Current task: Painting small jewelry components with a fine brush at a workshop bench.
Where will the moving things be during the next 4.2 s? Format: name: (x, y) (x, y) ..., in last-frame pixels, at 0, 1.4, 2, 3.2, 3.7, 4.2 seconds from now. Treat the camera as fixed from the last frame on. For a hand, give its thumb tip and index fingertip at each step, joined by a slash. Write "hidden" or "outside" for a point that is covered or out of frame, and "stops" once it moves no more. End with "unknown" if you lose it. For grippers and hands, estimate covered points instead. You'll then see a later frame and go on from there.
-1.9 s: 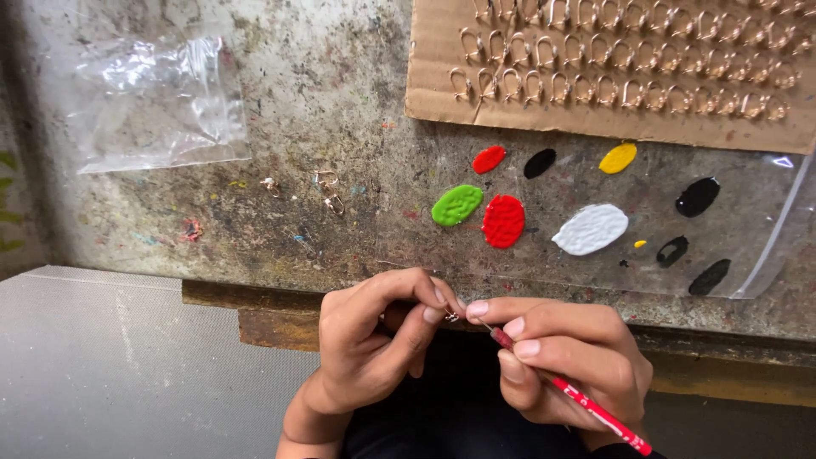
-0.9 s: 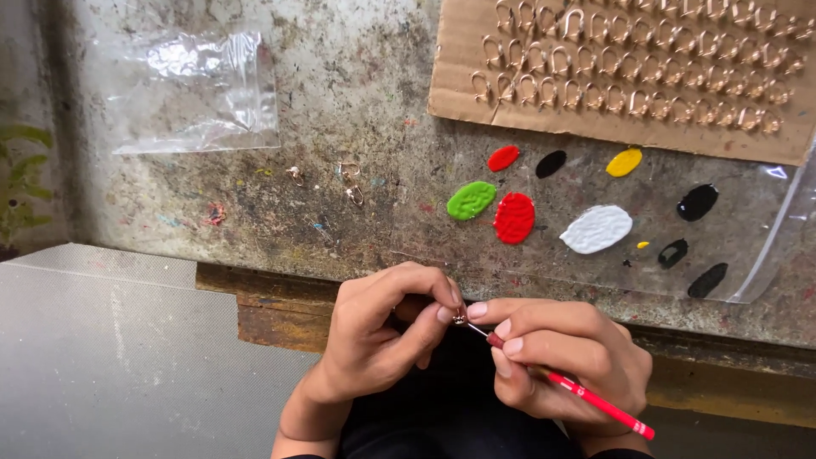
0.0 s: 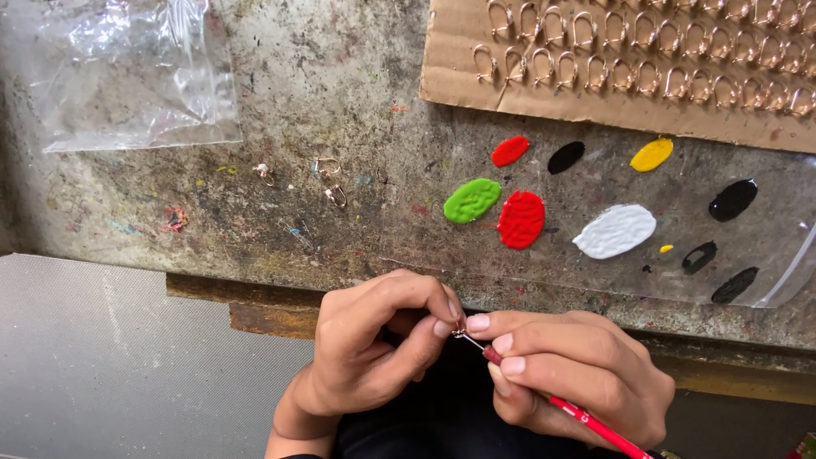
red fine paintbrush: (561, 403) (571, 409) (731, 394) outside outside outside
small rose-gold jewelry clip: (459, 330) (462, 329) (466, 333) (464, 315) (462, 318) (455, 312)
left hand: (446, 315)/(448, 313) (446, 314)/(447, 316) (452, 319)/(449, 320) (451, 305)/(445, 311) (450, 306)/(445, 311) (440, 296)/(443, 305)
right hand: (488, 366)/(511, 368) (506, 379)/(529, 371) (690, 358)/(748, 372) (788, 267)/(809, 287) outside outside

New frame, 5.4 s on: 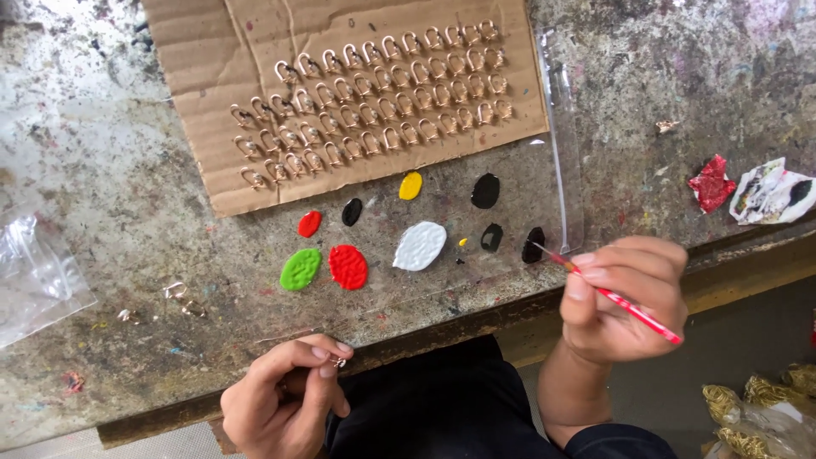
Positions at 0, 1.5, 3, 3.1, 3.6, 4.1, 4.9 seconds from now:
red fine paintbrush: (606, 292) (407, 390) (592, 311) (588, 312) (599, 353) (413, 391) (406, 389)
left hand: (329, 355)/(321, 360) (314, 365)/(314, 363) (324, 350)/(319, 362) (325, 351)/(321, 361) (323, 351)/(320, 358) (311, 361)/(312, 362) (311, 363)/(312, 362)
right hand: (576, 276)/(593, 274) (361, 379)/(373, 379) (565, 282)/(584, 294) (563, 284)/(579, 293) (564, 333)/(590, 337) (357, 378)/(369, 377) (352, 373)/(366, 374)

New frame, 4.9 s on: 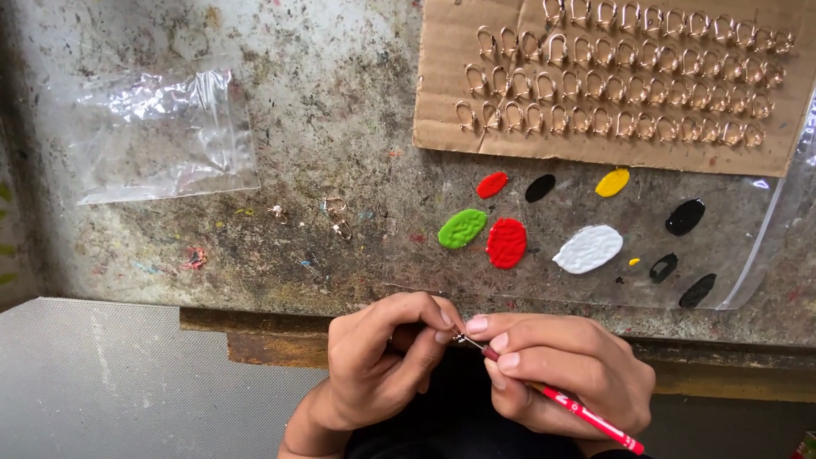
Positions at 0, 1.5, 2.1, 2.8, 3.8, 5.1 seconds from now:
red fine paintbrush: (555, 395) (556, 398) (557, 396) (583, 396) (769, 376) (567, 406)
right hand: (485, 354)/(509, 363) (486, 359)/(508, 362) (488, 359)/(508, 362) (535, 362)/(563, 367) (747, 340)/(745, 347) (501, 370)/(513, 368)

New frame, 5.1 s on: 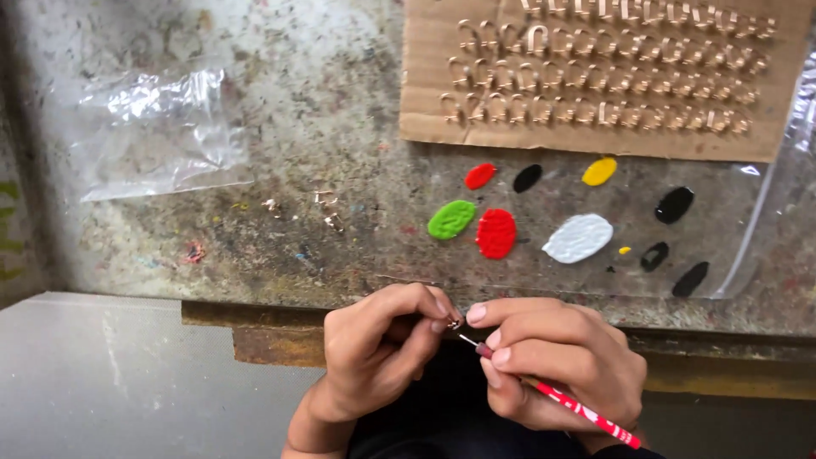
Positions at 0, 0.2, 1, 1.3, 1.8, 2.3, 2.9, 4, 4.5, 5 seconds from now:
right hand: (485, 357)/(498, 355) (475, 349)/(491, 350) (473, 352)/(489, 351) (472, 353)/(490, 351) (474, 350)/(489, 350) (472, 354)/(487, 352) (472, 354)/(487, 352) (471, 351)/(490, 351) (506, 362)/(530, 355) (494, 363)/(506, 368)

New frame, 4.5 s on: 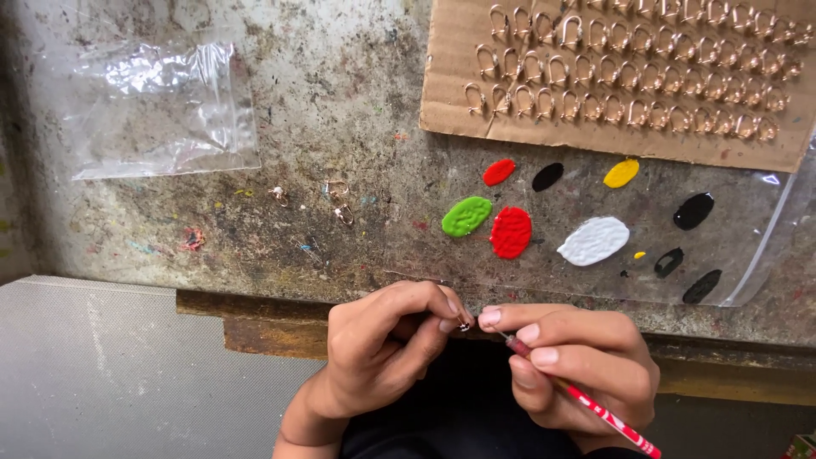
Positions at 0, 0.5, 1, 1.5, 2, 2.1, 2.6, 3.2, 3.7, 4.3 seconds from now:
red fine paintbrush: (579, 395) (574, 403) (554, 388) (549, 385) (548, 385) (548, 385) (549, 386) (548, 385) (574, 392) (563, 400)
right hand: (520, 362)/(546, 356) (508, 364)/(522, 369) (493, 343)/(509, 355) (488, 344)/(502, 348) (488, 349)/(503, 350) (490, 352)/(504, 347) (491, 355)/(508, 350) (492, 350)/(506, 348) (515, 352)/(538, 352) (504, 365)/(526, 362)

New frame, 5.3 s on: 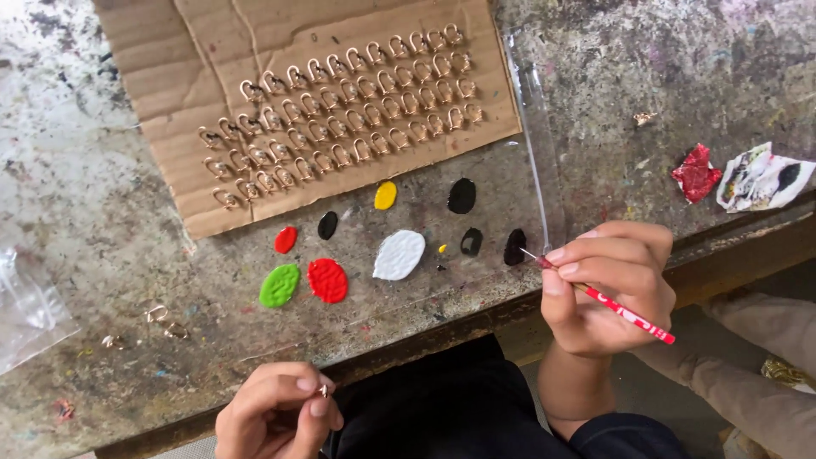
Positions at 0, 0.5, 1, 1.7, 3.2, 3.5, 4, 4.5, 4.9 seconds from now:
red fine paintbrush: (598, 296) (594, 298) (591, 295) (453, 417) (386, 414) stops
small rose-gold jewelry clip: (324, 390) (327, 417) (338, 445) (319, 412) (310, 395) stops
left hand: (323, 393)/(310, 388) (320, 398)/(319, 420) (337, 444)/(318, 441) (304, 406)/(309, 411) (292, 392)/(297, 397) stops
right hand: (557, 266)/(570, 272) (550, 267)/(564, 273) (548, 262)/(561, 269) (407, 425)/(406, 417) (338, 415)/(345, 408) stops

